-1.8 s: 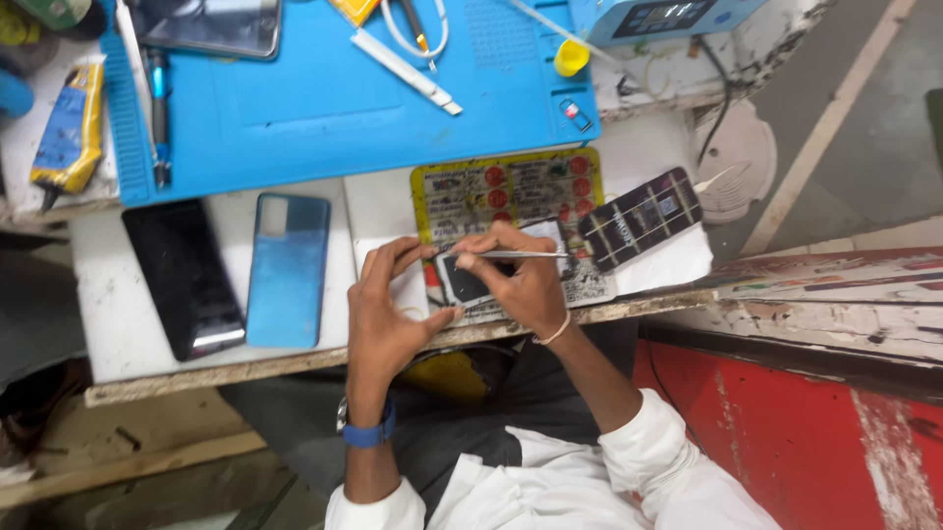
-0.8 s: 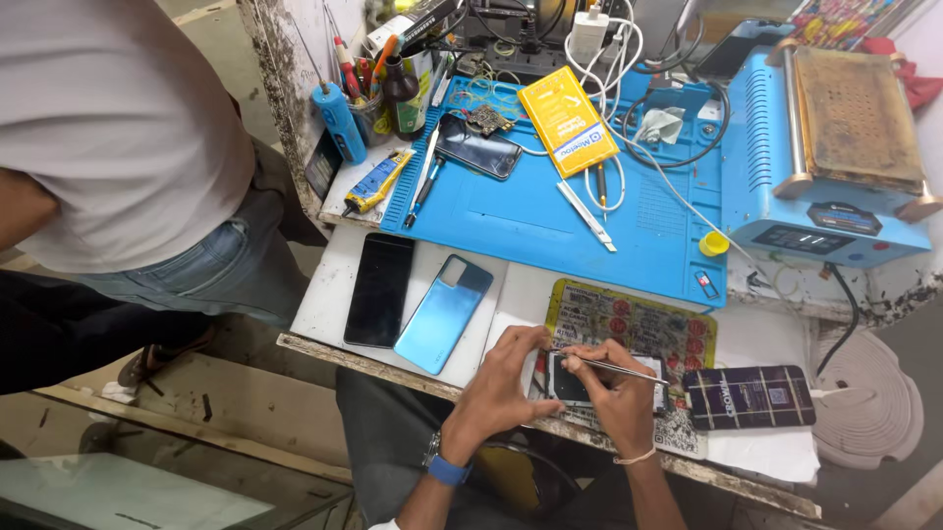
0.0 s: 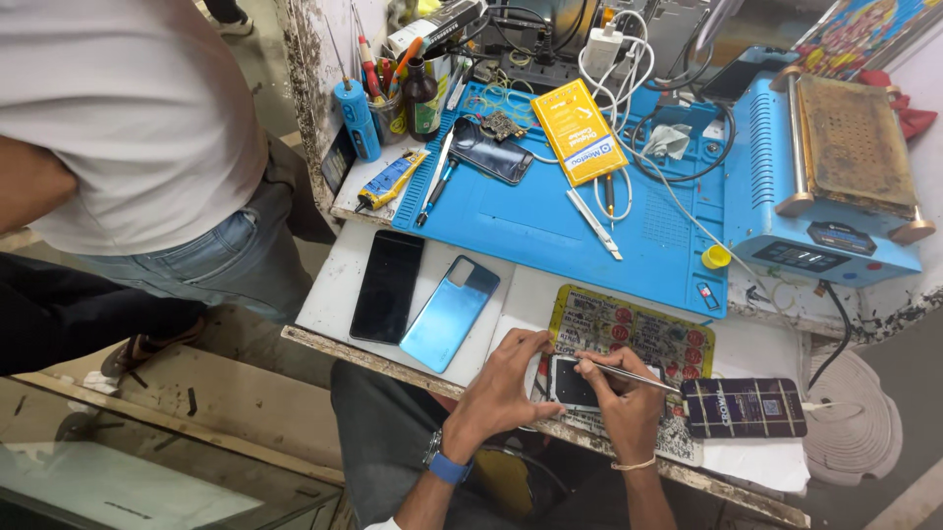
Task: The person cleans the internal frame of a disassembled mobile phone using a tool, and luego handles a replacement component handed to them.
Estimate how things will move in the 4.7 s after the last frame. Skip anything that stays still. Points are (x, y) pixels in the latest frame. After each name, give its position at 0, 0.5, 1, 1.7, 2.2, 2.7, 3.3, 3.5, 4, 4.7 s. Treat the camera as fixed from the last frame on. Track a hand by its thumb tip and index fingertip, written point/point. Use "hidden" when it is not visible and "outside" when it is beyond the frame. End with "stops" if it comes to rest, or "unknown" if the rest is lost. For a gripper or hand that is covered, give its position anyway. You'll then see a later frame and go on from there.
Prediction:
metal tweezers: (625, 374) (653, 419) (742, 471) (616, 423) (620, 415) (633, 443) (615, 437) (615, 434) (626, 436) (667, 442)
black and silver phone frame: (601, 384) (625, 396) (626, 398) (619, 400) (618, 404) (614, 403) (616, 408) (615, 405) (615, 408) (601, 419)
left hand: (559, 411)/(547, 331) (575, 422)/(572, 354) (572, 425)/(577, 351) (567, 426)/(570, 361) (569, 428)/(564, 365) (563, 437)/(561, 369) (562, 443)/(552, 381) (563, 443)/(554, 379) (561, 442)/(551, 385) (550, 444)/(537, 384)
right hand: (586, 359)/(588, 361) (616, 404)/(626, 404) (691, 439)/(709, 438) (584, 398)/(598, 401) (588, 393)/(599, 395) (602, 414)/(618, 422) (582, 408)/(597, 415) (584, 408)/(598, 414) (597, 410)/(612, 420) (643, 414)/(650, 423)

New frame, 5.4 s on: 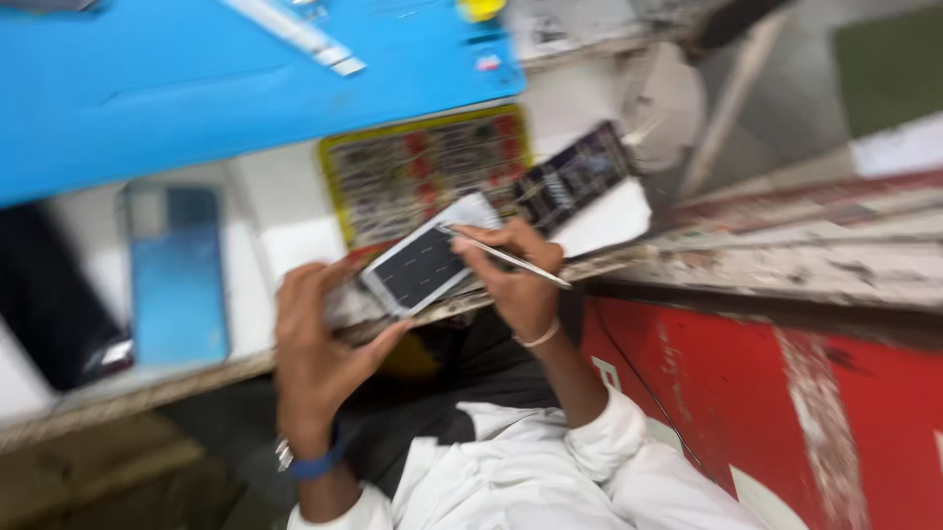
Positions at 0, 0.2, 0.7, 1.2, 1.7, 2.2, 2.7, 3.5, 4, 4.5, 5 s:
metal tweezers: (505, 256) (455, 287) (440, 292) (440, 289) (444, 288) (444, 285) (493, 252) (532, 228) (539, 221) (546, 224) (520, 223)
black and silver phone frame: (436, 255) (429, 257) (428, 253) (425, 253) (438, 248) (431, 252) (430, 253) (427, 252) (429, 250) (428, 252) (409, 252)
left hand: (402, 326)/(349, 269) (399, 326)/(343, 271) (400, 324)/(344, 267) (398, 319)/(344, 268) (403, 316)/(344, 273) (405, 322)/(339, 266) (401, 321)/(341, 275) (400, 314)/(341, 272) (400, 314)/(347, 266) (403, 318)/(357, 250) (432, 281)/(381, 211)
right hand: (458, 246)/(476, 249) (413, 279)/(434, 280) (394, 285)/(415, 284) (395, 282)/(415, 282) (402, 278)/(419, 279) (400, 275)/(421, 274) (445, 242)/(463, 242) (481, 207)/(499, 214) (497, 194)/(514, 205) (499, 198)/(518, 207) (469, 194)/(489, 203)

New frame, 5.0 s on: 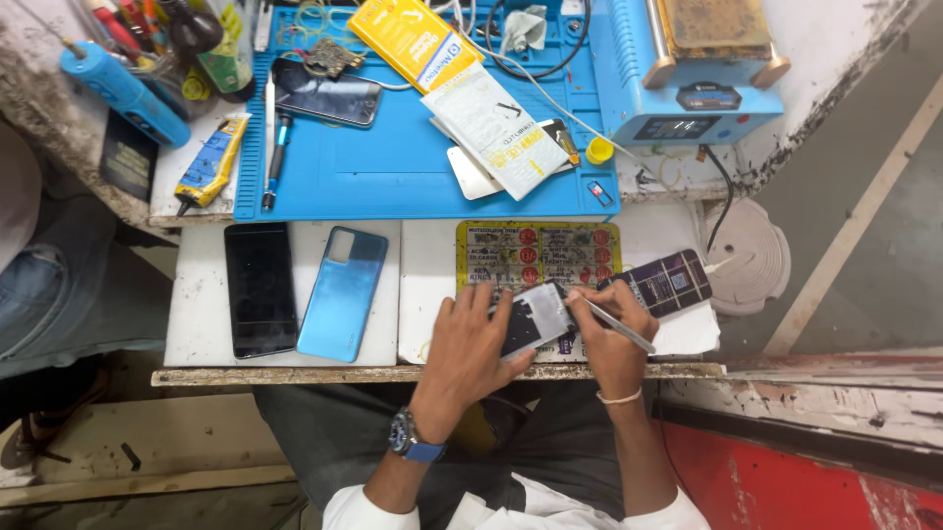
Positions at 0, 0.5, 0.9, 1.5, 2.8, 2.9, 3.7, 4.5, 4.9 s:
metal tweezers: (611, 321) (612, 337) (614, 340) (606, 321) (604, 348) (607, 340) (619, 324) (612, 336) (604, 344)
black and silver phone frame: (519, 324) (512, 334) (514, 336) (515, 334) (496, 309) (494, 302) stops
replacement screen with orange flex cable: (494, 165) (494, 165) (494, 165) (494, 165) (494, 165) (494, 165) (494, 165) (471, 163) (179, 343)
left hand: (530, 352)/(505, 289) (527, 357)/(514, 293) (526, 360)/(513, 294) (530, 362)/(516, 293) (494, 349)/(448, 302) (499, 341)/(453, 297) (475, 280)/(467, 243) (453, 176)/(448, 143) (211, 362)/(148, 341)
right hand: (574, 291)/(588, 301) (581, 310)/(597, 324) (580, 307)/(593, 319) (570, 299)/(587, 308) (567, 315)/(581, 326) (575, 312)/(586, 320) (584, 296)/(592, 311) (577, 310)/(584, 325) (562, 313)/(570, 327)

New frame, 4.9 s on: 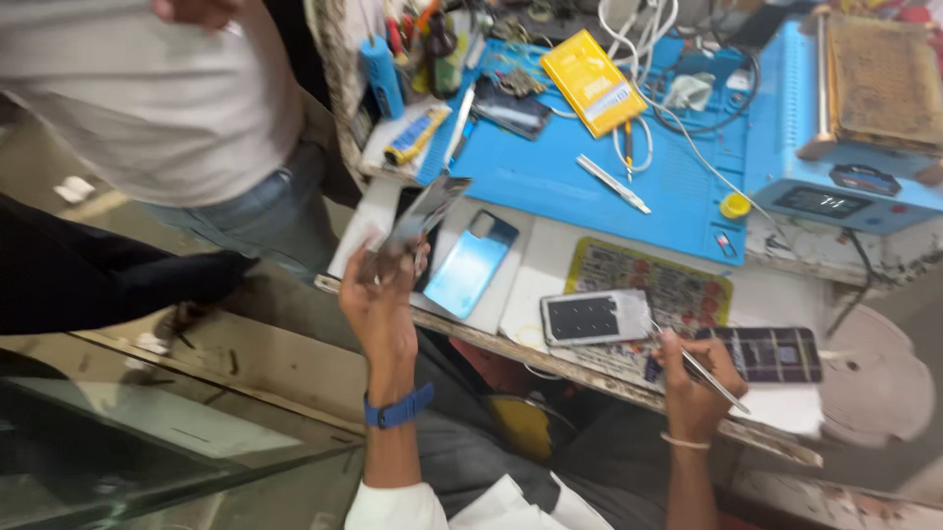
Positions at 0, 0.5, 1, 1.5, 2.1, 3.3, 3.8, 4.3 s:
metal tweezers: (701, 371) (693, 370) (695, 370) (698, 370) (696, 373) (708, 381) (679, 368) (681, 368)
black and silver phone frame: (595, 317) (595, 317) (595, 317) (595, 317) (595, 317) (590, 341) (578, 339) (581, 341)
replacement screen with orange flex cable: (417, 228) (371, 249) (339, 246) (348, 268) (366, 260) (379, 267) stops
left hand: (409, 261)/(379, 234) (339, 291)/(340, 279) (338, 299)/(330, 287) (349, 304)/(318, 292) (379, 296)/(332, 274) (588, 369)/(596, 318) (607, 363)/(617, 325) (602, 361)/(618, 323)
right hand: (668, 332)/(672, 348) (659, 333)/(666, 350) (662, 333)/(669, 350) (663, 330)/(669, 348) (663, 334)/(670, 353) (678, 353)/(686, 347) (652, 339)/(658, 335) (655, 338)/(662, 333)

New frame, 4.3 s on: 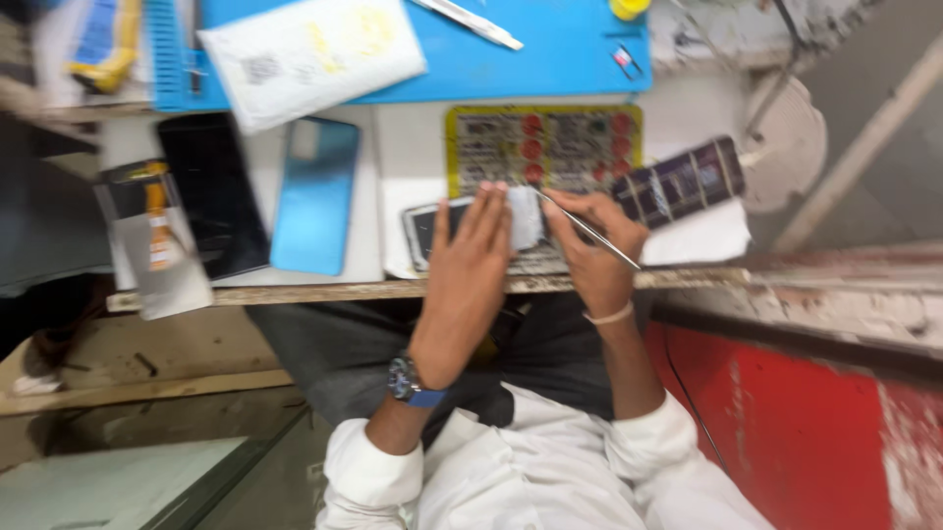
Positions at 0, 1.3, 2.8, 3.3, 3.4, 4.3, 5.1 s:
metal tweezers: (589, 230) (585, 276) (580, 238) (595, 241) (582, 236) (582, 244) (590, 266)
left hand: (501, 247)/(507, 196) (375, 267)/(368, 237) (487, 266)/(511, 217) (496, 270)/(491, 210) (425, 255)/(343, 201) (532, 253)/(506, 198) (531, 253)/(503, 202)
right hand: (553, 203)/(561, 194) (534, 250)/(548, 239) (546, 216)/(552, 214) (550, 213)/(558, 208) (548, 211)/(555, 210) (552, 216)/(560, 211) (559, 236)/(565, 237)

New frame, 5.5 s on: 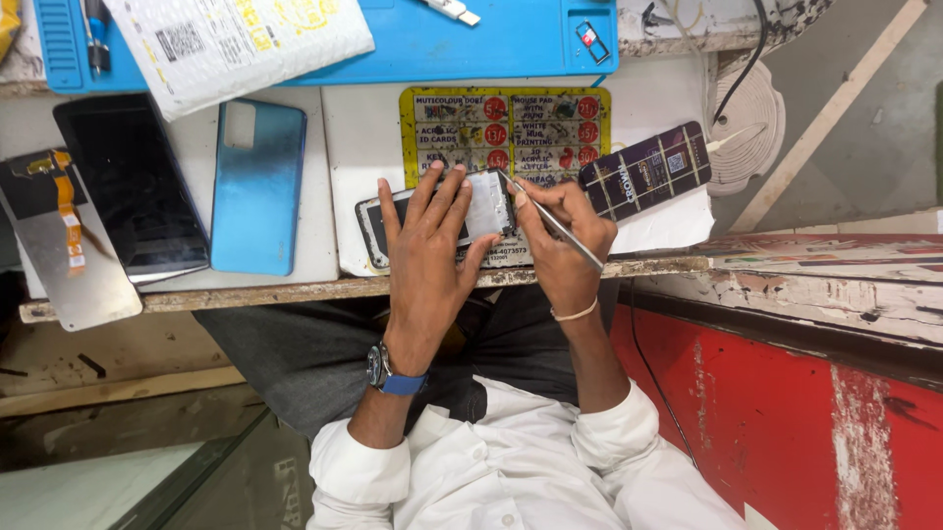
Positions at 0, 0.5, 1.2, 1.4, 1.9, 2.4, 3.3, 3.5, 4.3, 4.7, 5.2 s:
metal tweezers: (551, 219) (554, 212) (553, 216) (551, 217) (564, 252) (571, 273) (596, 277) (589, 269) (576, 235) (574, 217) (481, 204)
black and silver phone frame: (435, 216) (433, 216) (433, 217) (435, 215) (434, 216) (433, 212) (425, 220) (406, 219) (421, 237) (442, 235) (463, 236)
left hand: (497, 237)/(467, 184) (495, 235)/(465, 182) (496, 235)/(464, 182) (499, 234)/(465, 180) (495, 233)/(464, 181) (495, 231)/(464, 180) (448, 250)/(418, 179) (429, 245)/(408, 200) (425, 218)/(400, 171) (417, 212)/(395, 175) (417, 212)/(419, 194)
right hand: (521, 194)/(527, 194) (516, 189)/(522, 190) (515, 190)/(521, 189) (520, 190)/(528, 193) (531, 217)/(538, 222) (539, 241)/(547, 248) (548, 240)/(549, 237) (535, 247)/(535, 238) (536, 233)/(533, 214) (521, 204)/(528, 214) (431, 200)/(454, 206)

